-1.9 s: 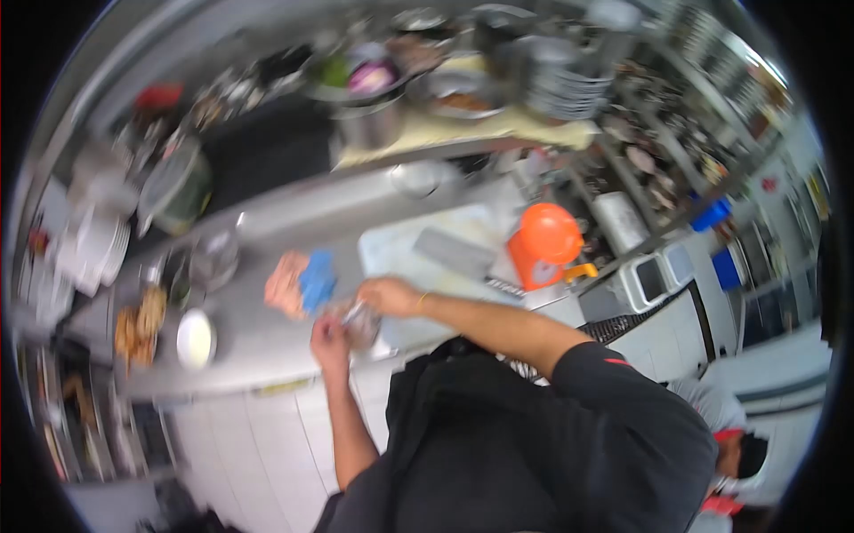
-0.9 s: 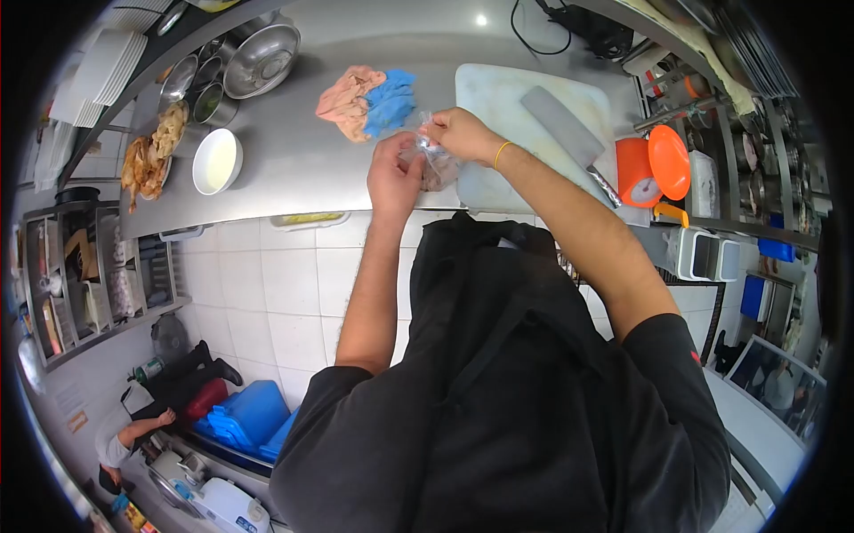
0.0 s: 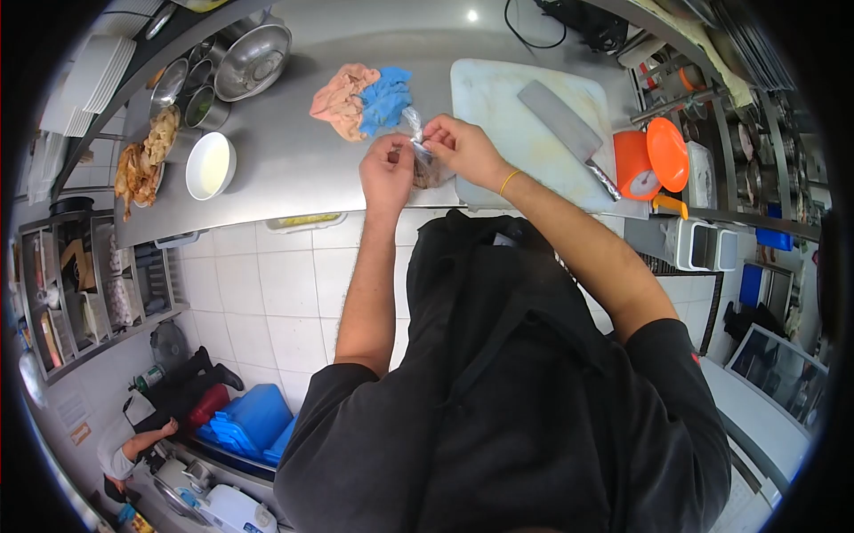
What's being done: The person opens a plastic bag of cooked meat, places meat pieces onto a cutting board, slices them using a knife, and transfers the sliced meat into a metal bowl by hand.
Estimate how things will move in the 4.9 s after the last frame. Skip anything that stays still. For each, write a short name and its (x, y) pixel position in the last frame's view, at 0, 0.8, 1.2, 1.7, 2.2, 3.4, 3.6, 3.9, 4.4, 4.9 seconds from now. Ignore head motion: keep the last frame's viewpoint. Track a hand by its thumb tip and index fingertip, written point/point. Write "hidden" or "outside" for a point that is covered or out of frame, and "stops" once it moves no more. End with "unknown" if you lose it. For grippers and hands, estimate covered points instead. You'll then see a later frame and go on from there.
right hand: (427, 145)/(429, 136) (416, 146)/(419, 143) (420, 143)/(422, 135) (417, 125)/(416, 125) (408, 131)/(415, 130) (416, 147)/(417, 142) stops

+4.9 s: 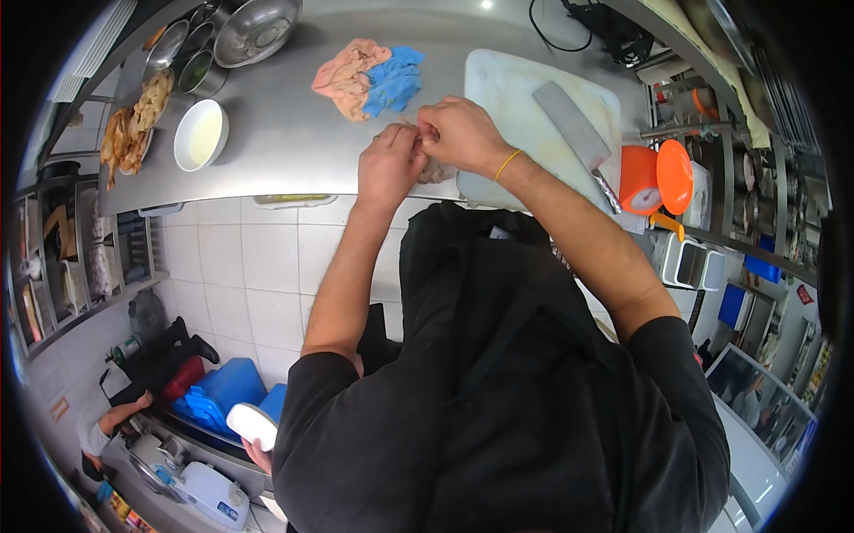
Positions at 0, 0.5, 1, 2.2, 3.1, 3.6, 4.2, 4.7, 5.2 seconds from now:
clear plastic bag of cooked meat: (434, 169) (434, 168) (436, 164) (434, 162) (440, 162) (445, 159) (439, 156) (458, 146) (463, 146)
steel cleaver: (574, 132) (574, 132) (574, 132) (574, 132) (574, 132) (574, 132) (574, 132) (570, 129) (613, 204)
left hand: (421, 146)/(416, 135) (417, 143)/(413, 137) (422, 145)/(419, 133) (422, 147)/(419, 140) (420, 139)/(420, 130) (428, 140)/(429, 127) (413, 135)/(410, 131) (426, 116)/(429, 99) (434, 112)/(438, 110)
right hand: (429, 136)/(432, 132) (427, 137)/(430, 130) (431, 135)/(433, 130) (435, 137)/(433, 130) (435, 137)/(438, 131) (435, 133)/(445, 134) (445, 135)/(448, 132) (601, 189)/(610, 171) (644, 269)/(648, 254)

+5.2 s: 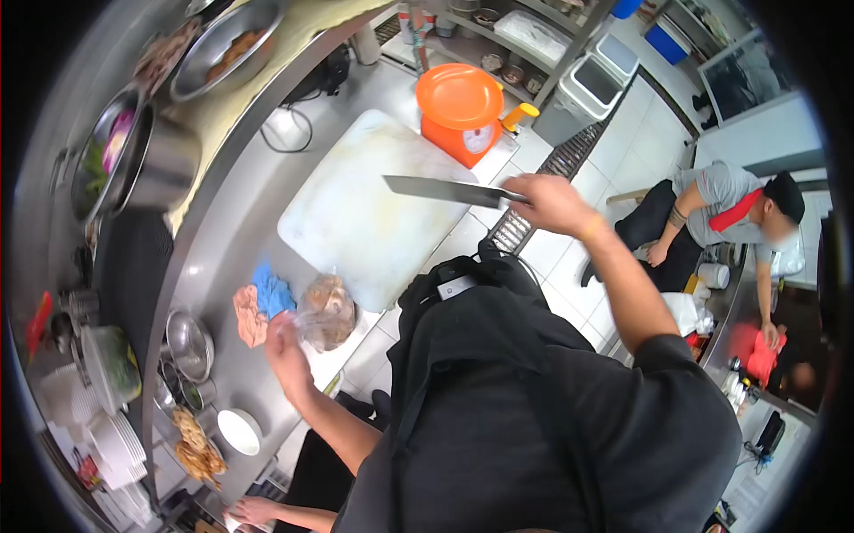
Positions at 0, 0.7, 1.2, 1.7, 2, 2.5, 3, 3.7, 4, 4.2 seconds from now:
clear plastic bag of cooked meat: (324, 312) (311, 289) (311, 291) (307, 298) (303, 301) (301, 302) (301, 299) (296, 306) (288, 321) (279, 336)
steel cleaver: (448, 191) (507, 67) hidden hidden hidden hidden hidden hidden hidden hidden
small empty metal bowl: hidden hidden outside outside outside outside hidden (402, 150) (273, 205) (246, 233)
left hand: (288, 323)/(290, 315) (274, 316)/(271, 317) (281, 314)/(284, 319) (260, 316)/(252, 310) (236, 309)/(231, 310) (260, 332)/(240, 328) (274, 321)/(260, 331) (274, 333)/(273, 333) (272, 353)/(263, 335) (260, 355)/(258, 335)
right hand: (516, 206)/(505, 190) (555, 76)/(553, 73) (484, 62)/(487, 65) (473, 26)/(475, 27) unknown

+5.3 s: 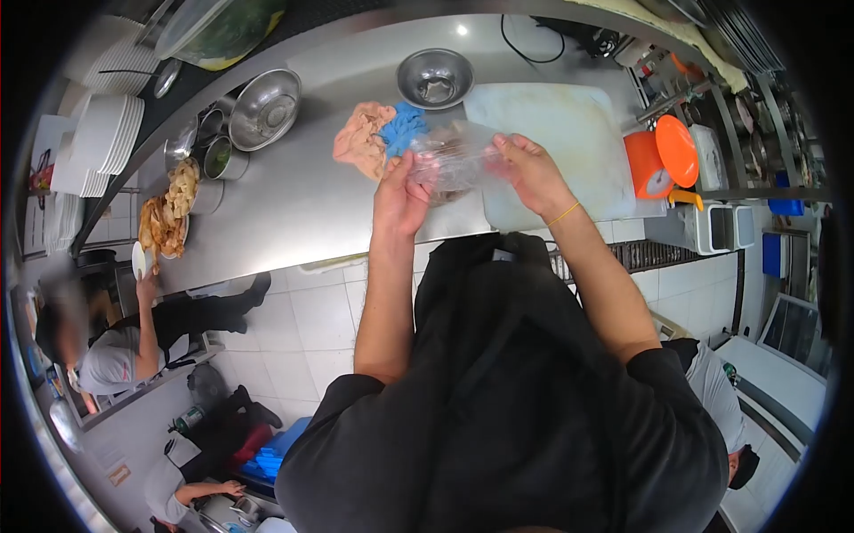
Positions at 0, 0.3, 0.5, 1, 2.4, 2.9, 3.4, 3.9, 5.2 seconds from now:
clear plastic bag of cooked meat: (452, 160) (450, 160) (457, 158) (445, 168) (418, 180) (415, 176) (416, 178) (425, 176) (417, 176)
long yellow-handled knife: (707, 174) (707, 174) (707, 174) (707, 174) (707, 174) (707, 174) (708, 173) (724, 175) (702, 198)
left hand: (405, 152)/(402, 160) (405, 159)/(407, 170) (437, 177)/(434, 178) (406, 142)/(417, 152) (398, 158)/(389, 154) (448, 172)/(431, 170) (470, 195)/(447, 193) (487, 188)/(464, 182) (459, 180)/(442, 173)
right hand: (501, 136)/(497, 144) (511, 115)/(510, 128) (516, 115)/(514, 127) (465, 179)/(471, 172) (613, 168)/(601, 158) (703, 145)/(696, 143) (682, 153)/(673, 164) (706, 173)/(703, 178) (698, 210)/(697, 213)

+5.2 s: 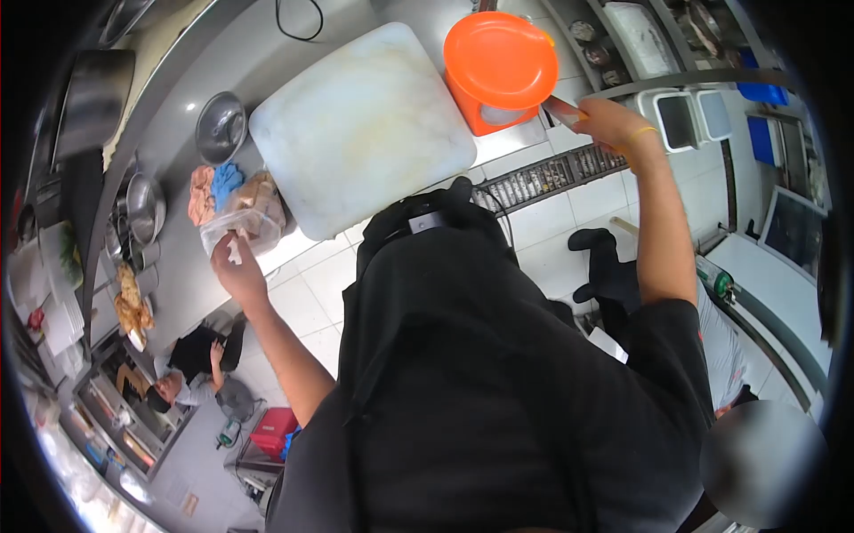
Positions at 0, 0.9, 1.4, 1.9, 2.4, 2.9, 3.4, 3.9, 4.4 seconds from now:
long yellow-handled knife: (566, 113) (555, 208) (395, 236) (413, 208) (428, 192) (402, 186) (389, 170) stops
piece of cooked meat: hidden hidden hidden (245, 210) (342, 146) (355, 144) stops
left hand: (241, 238)/(230, 236) (228, 237)/(220, 230) (227, 235)/(224, 237) (237, 219)/(241, 216) (344, 169)/(328, 153) (352, 154)/(351, 137) (350, 154)/(350, 136) stops
right hand: (580, 126)/(585, 129) (558, 250)/(564, 248) (418, 266)/(425, 257) (432, 249)/(446, 246) (447, 237)/(465, 232) (431, 232)/(449, 224) (417, 217)/(432, 211) stops

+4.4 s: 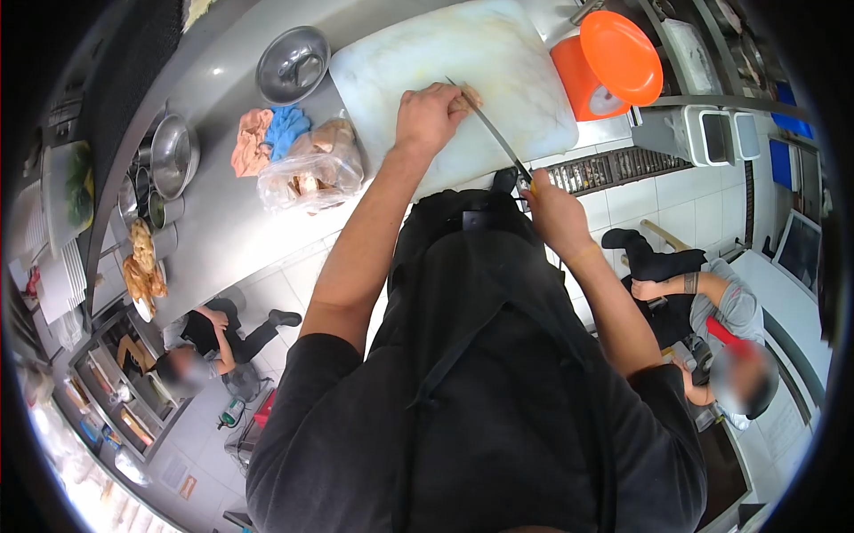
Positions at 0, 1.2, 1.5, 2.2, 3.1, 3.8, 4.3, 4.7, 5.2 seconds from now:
long yellow-handled knife: (499, 139) (491, 137) (486, 126) (479, 127) (486, 144) (481, 140) (481, 145) (487, 153) (482, 137)
left hand: (459, 113)/(455, 96) (456, 114)/(451, 103) (454, 118)/(450, 107) (450, 118)/(448, 112) (447, 117)/(444, 111) stops
right hand: (522, 191)/(539, 187) (520, 194)/(535, 188) (516, 179)/(532, 171) (508, 179)/(524, 173) (516, 198)/(533, 192) (511, 190)/(527, 184) (510, 196)/(526, 188) (518, 207)/(535, 198) (512, 190)/(529, 182)

